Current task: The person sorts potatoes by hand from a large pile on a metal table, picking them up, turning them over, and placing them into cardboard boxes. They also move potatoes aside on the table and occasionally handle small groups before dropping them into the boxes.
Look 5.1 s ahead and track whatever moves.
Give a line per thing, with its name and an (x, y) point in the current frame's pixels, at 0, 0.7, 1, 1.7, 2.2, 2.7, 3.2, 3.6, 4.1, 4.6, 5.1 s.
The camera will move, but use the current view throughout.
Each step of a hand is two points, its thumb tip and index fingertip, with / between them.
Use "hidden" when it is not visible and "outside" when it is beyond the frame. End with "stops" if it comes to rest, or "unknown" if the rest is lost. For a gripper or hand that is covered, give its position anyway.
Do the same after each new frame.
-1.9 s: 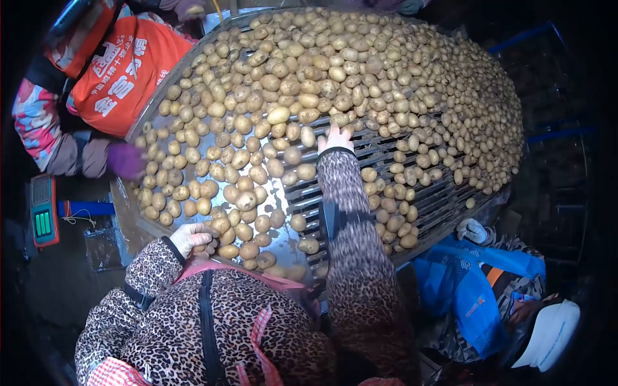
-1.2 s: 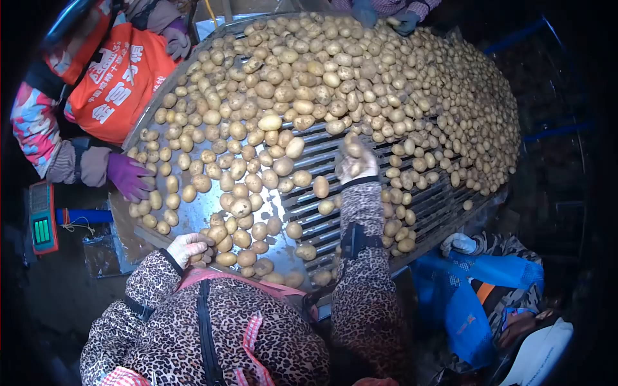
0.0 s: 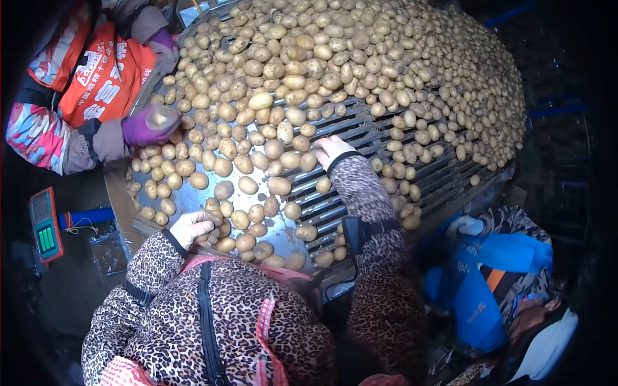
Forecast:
handful of small potatoes: (208, 233) (208, 247) (200, 252) (257, 278) (309, 295) (361, 354) hidden hidden hidden hidden hidden
round yellow potato: hidden hidden hidden (192, 233) (264, 279) (298, 292) (314, 299) hidden hidden hidden hidden
left hand: (210, 225)/(218, 224) (210, 239)/(217, 236) (205, 244)/(212, 241) (182, 238)/(206, 213) (273, 269)/(268, 279) (297, 292)/(315, 279) (304, 313)/(325, 289) (268, 261)/(292, 250) (220, 202)/(233, 183) (188, 234)/(192, 220) (198, 235)/(203, 224)
right hand: (330, 149)/(331, 140) (345, 232)/(348, 212) (349, 231)/(360, 221) (318, 172)/(317, 172) (355, 284)/(329, 284) (378, 358)/(369, 358) (363, 315)/(349, 303) (336, 269)/(355, 254) (294, 240)/(312, 215) (353, 214)/(377, 196) (272, 225)/(277, 208)

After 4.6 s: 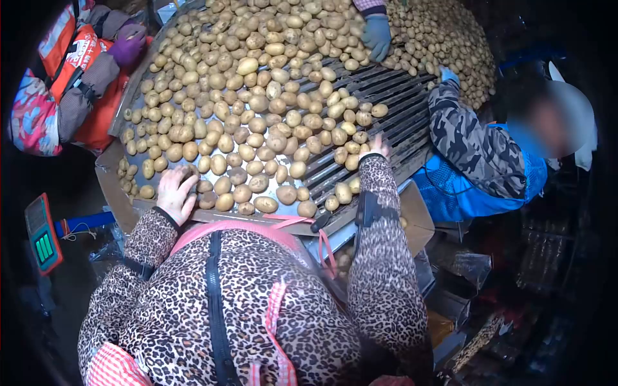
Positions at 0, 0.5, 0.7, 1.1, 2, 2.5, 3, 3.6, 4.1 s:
oval yellow potato: hidden hidden hidden (315, 127) (310, 147) (297, 209) (289, 196) (287, 197) (278, 212)
large brown potato: hidden hidden hidden hidden hidden hidden (275, 165) (271, 179) (268, 183)
left hand: (191, 196)/(195, 175) (202, 194)/(207, 178) (194, 198)/(198, 183) (193, 199)/(196, 185) (207, 200)/(213, 188) (255, 111)/(262, 97) (274, 180)/(281, 144) (262, 151)/(266, 157) (263, 155)/(268, 158)
right hand: (351, 150)/(369, 129) (280, 161)/(281, 147) (324, 125)/(326, 117) (311, 137)/(316, 115) (306, 144)/(306, 136) (317, 197)/(299, 195) (304, 167)/(281, 157) (257, 197)/(278, 159) (287, 179)/(265, 178)

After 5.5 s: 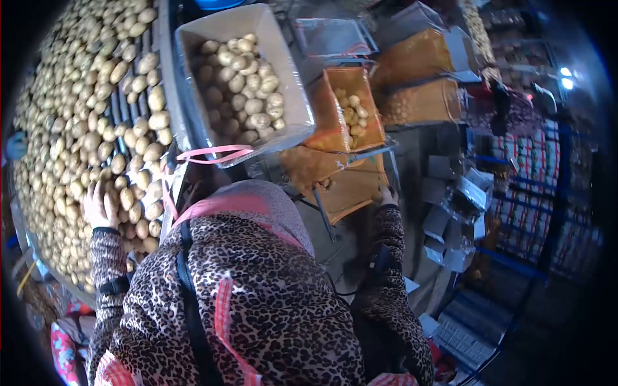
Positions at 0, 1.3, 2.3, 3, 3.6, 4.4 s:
left hand: (107, 194)/(101, 180) (130, 275)/(124, 275) (143, 264)/(127, 265) (139, 263)/(120, 261) (136, 265)/(119, 264) (141, 262)/(123, 263)
right hand: (382, 184)/(385, 182) (141, 186)/(127, 186) (127, 220)/(101, 210) (63, 182)/(54, 168) (43, 174)/(35, 169) (52, 133)/(43, 128)

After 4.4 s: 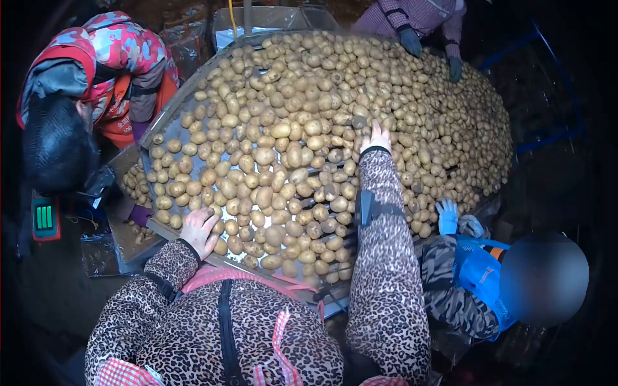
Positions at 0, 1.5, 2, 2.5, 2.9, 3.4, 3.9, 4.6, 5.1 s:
dark mud-caked potato: (359, 123) (293, 259) (295, 271) (321, 286) (343, 350) hidden hidden hidden hidden
dirt-patched potato: hidden hidden hidden hidden hidden hidden (321, 157) (329, 266) (329, 285)
left hand: (215, 237)/(218, 216) (285, 293)/(291, 248) (290, 283)/(299, 270) (319, 275)/(324, 275) (303, 326)/(323, 321) (298, 292)/(304, 286) (325, 158)/(326, 150) (325, 278)/(337, 253) (333, 279)/(337, 268)
right hand: (364, 140)/(373, 124) (287, 276)/(299, 253) (277, 288)/(303, 264) (322, 309)/(331, 282) (356, 353)/(354, 343) (428, 335)/(424, 327) (326, 313)/(330, 303) (347, 264)/(321, 256) (353, 289)/(329, 273)

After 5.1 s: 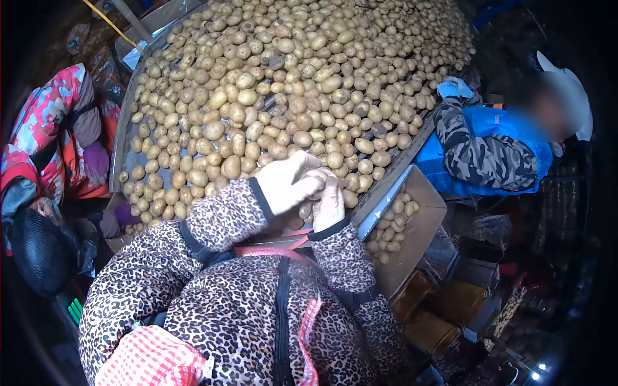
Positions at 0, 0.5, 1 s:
dirt-patched potato: (314, 183) (321, 168) (319, 184)
gray muddy potato: (275, 61) (275, 61) (281, 86)
left hand: (311, 171)/(312, 163) (294, 120)/(293, 113) (283, 100)/(285, 81)
right hand: (339, 173)/(309, 173) (316, 183)/(335, 160) (313, 193)/(319, 178)

